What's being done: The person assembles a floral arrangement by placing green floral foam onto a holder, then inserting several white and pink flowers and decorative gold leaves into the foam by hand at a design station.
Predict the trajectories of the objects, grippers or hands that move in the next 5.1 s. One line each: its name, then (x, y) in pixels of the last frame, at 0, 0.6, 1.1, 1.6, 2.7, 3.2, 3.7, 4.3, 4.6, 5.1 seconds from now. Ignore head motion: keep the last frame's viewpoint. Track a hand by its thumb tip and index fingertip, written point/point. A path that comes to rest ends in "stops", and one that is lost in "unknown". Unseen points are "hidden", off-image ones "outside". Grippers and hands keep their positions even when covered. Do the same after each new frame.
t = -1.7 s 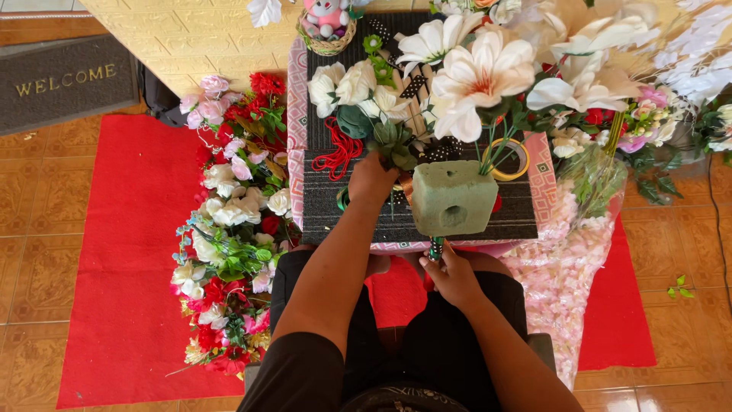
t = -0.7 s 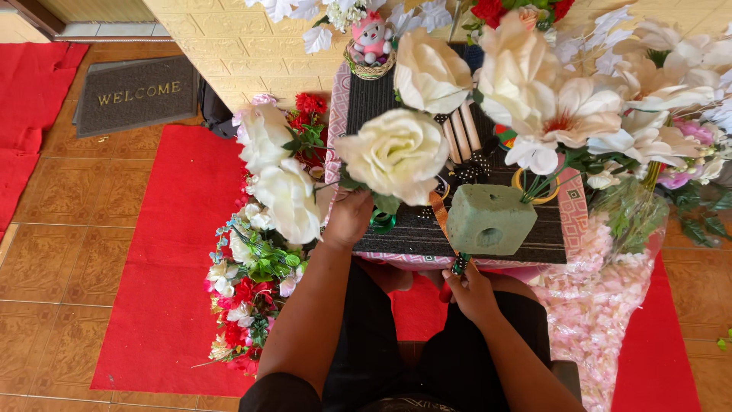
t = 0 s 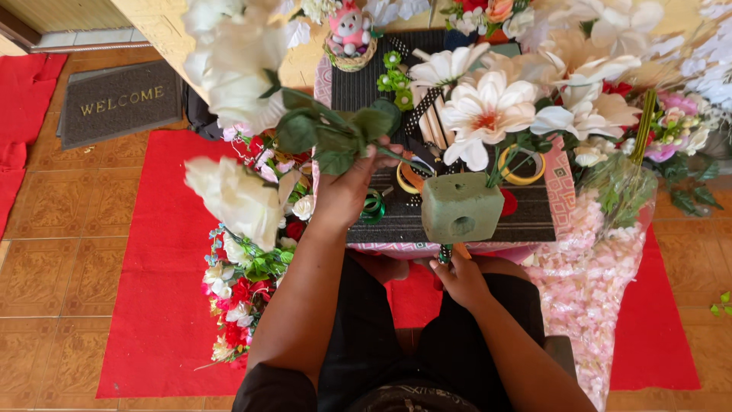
white rose bunch: (257, 97) (342, 122) (350, 132) (361, 131) (286, 86) (309, 58) (335, 74) (369, 70) (365, 75) (373, 44)
green foam block on holder with white flowers: (461, 207) (455, 220) (450, 220) (446, 212) (432, 154) (439, 158) (432, 158) (431, 160) (432, 162) (430, 157)
left hand: (373, 148)/(382, 137) (409, 163)/(417, 145) (407, 172)/(405, 184) (405, 171)/(406, 162) (397, 94)/(396, 91) (396, 107)/(403, 126) (399, 117)/(395, 81) (395, 119)/(375, 93) (391, 111)/(380, 95) (405, 98)/(401, 104)
right hand: (434, 263)/(439, 260) (431, 264)/(442, 267) (436, 266)/(443, 266) (437, 265)/(446, 266) (409, 210)/(422, 176) (445, 166)/(462, 113) (445, 163)/(457, 110) (450, 167)/(458, 123) (450, 157)/(454, 106) (449, 161)/(456, 114)

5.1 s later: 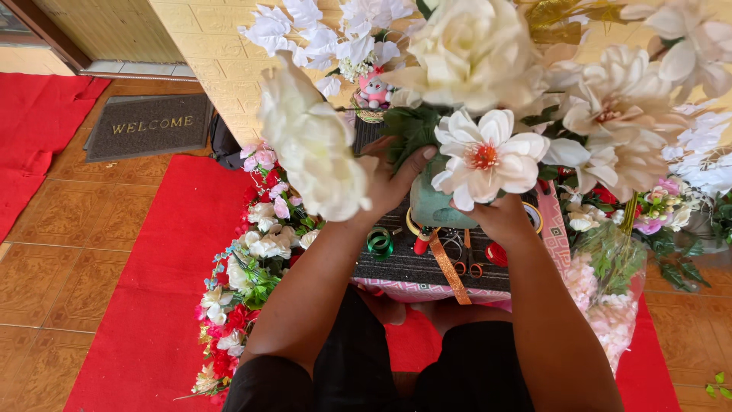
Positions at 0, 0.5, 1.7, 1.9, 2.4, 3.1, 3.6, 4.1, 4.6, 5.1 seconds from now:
white rose bunch: (412, 103) (413, 109) (440, 118) (439, 121) (452, 100) (460, 88) (476, 89) (473, 100) (454, 107) (434, 100)
left hand: (435, 146)/(427, 151) (417, 158)/(427, 135) (428, 174)/(434, 159) (420, 168)/(430, 148) (442, 177)/(444, 153) (347, 172)/(343, 137) (493, 157)/(503, 111) (473, 49)/outside (451, 39)/(432, 57) (375, 275)/(385, 257)
right hand: (459, 205)/(467, 167) (456, 208)/(475, 165) (455, 225)/(473, 187) (452, 229)/(470, 190) (460, 205)/(480, 163) (464, 204)/(477, 164) (451, 208)/(461, 175) (448, 210)/(453, 178) (452, 208)/(457, 174) (461, 214)/(474, 173)

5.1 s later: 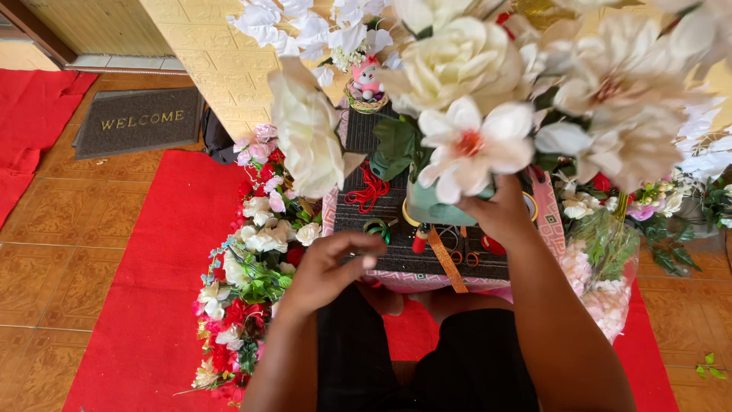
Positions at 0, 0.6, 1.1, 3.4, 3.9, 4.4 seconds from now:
white rose bunch: (429, 86) (379, 143) (372, 150) (409, 141) stops
green foam block on holder with white flowers: (441, 199) (436, 250) (440, 242) (464, 216) stops
gold leaf sprig: hidden hidden hidden (306, 193) (279, 172) (261, 182)
left hand: (372, 261)/(381, 244) (424, 254)/(418, 234) (418, 246)/(417, 239) (311, 204)/(307, 208) (271, 177)/(267, 174) (249, 178)/(252, 170)
right hand: (457, 199)/(469, 159) (467, 238)/(462, 204) (430, 316)/(426, 319) unknown

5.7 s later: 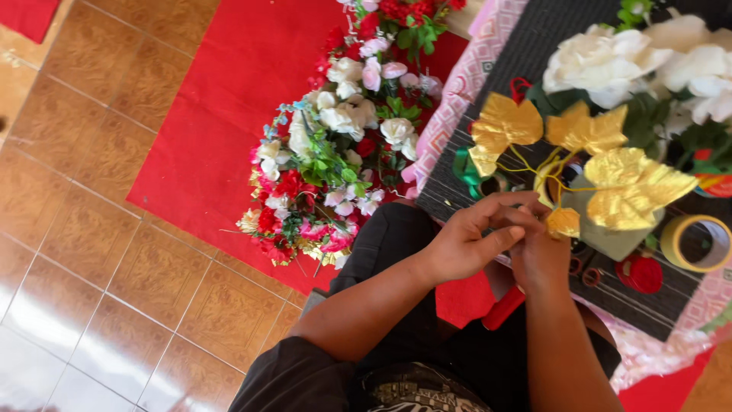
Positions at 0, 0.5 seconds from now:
gold leaf sprig: (578, 154) (527, 153)
left hand: (523, 224)/(538, 201) (465, 196)/(471, 189)
right hand: (510, 210)/(505, 210) (580, 334)/(582, 327)

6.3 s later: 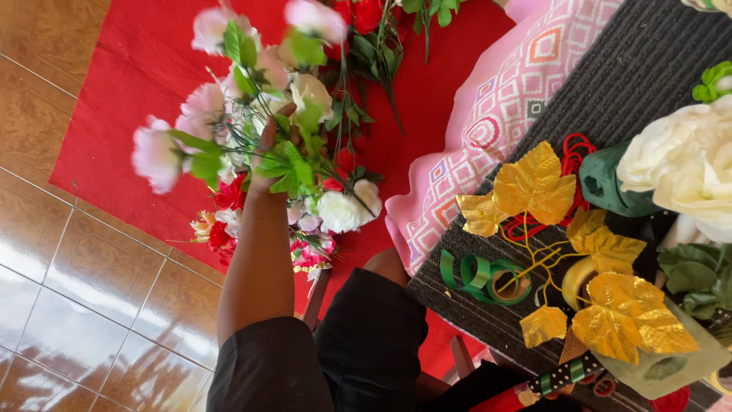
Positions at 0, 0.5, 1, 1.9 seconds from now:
pink flower bunch: (246, 103) (231, 101) (257, 110) (366, 274)
left hand: (272, 120)/(295, 107) (262, 112)/(287, 99) (272, 114)/(299, 105) (407, 318)/(443, 278)

